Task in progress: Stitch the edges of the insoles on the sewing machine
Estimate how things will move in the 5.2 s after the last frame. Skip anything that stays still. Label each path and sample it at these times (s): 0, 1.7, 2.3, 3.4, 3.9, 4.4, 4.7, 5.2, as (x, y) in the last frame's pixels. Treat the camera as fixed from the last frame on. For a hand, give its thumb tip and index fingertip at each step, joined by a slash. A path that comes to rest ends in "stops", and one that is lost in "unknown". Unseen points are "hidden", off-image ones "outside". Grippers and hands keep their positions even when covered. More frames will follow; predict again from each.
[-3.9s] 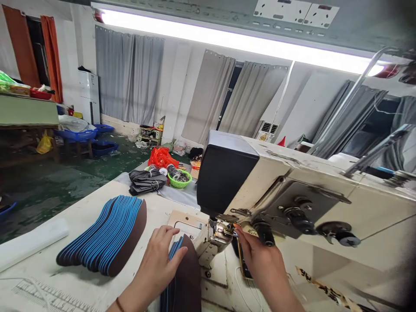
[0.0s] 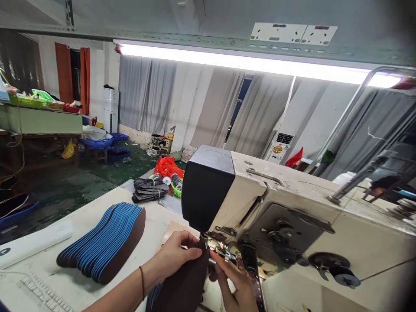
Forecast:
brown insole with blue edge: (186, 281) (186, 281) (186, 279) (189, 267) (196, 266) (199, 248) (198, 239) (180, 231)
left hand: (203, 250)/(199, 246) (171, 310)/(180, 268) (175, 307)/(181, 266) (185, 278)/(183, 263) (199, 278)/(196, 258) (197, 258)/(200, 240) (201, 243)/(197, 235) (200, 243)/(192, 238)

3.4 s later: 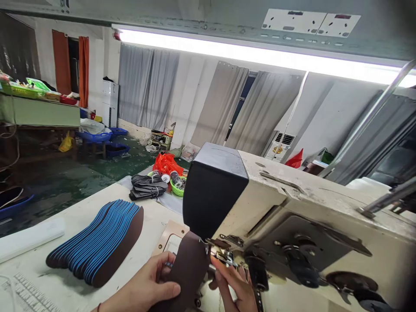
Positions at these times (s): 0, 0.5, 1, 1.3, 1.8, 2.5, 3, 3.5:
brown insole with blue edge: (187, 274) (194, 273) (198, 253) (197, 243) (179, 235) (159, 268) (187, 284) (190, 288)
left hand: (184, 290)/(181, 271) (199, 289)/(196, 265) (197, 266)/(199, 244) (201, 249)/(197, 239) (200, 249)/(191, 243) (190, 265)/(190, 256) (191, 305)/(188, 277) outside/(193, 265)

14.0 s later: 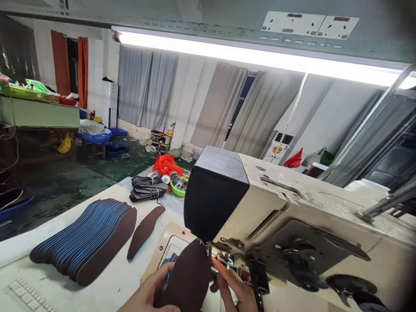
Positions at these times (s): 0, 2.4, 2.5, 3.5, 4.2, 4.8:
brown insole with blue edge: (188, 279) (168, 248) (159, 266) (195, 286) (194, 267) (200, 247)

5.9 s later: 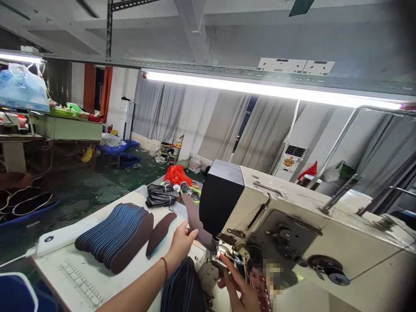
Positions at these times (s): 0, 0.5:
brown insole with blue edge: (196, 221) (184, 196)
left hand: (201, 232)/(199, 230) (186, 199)/(185, 201)

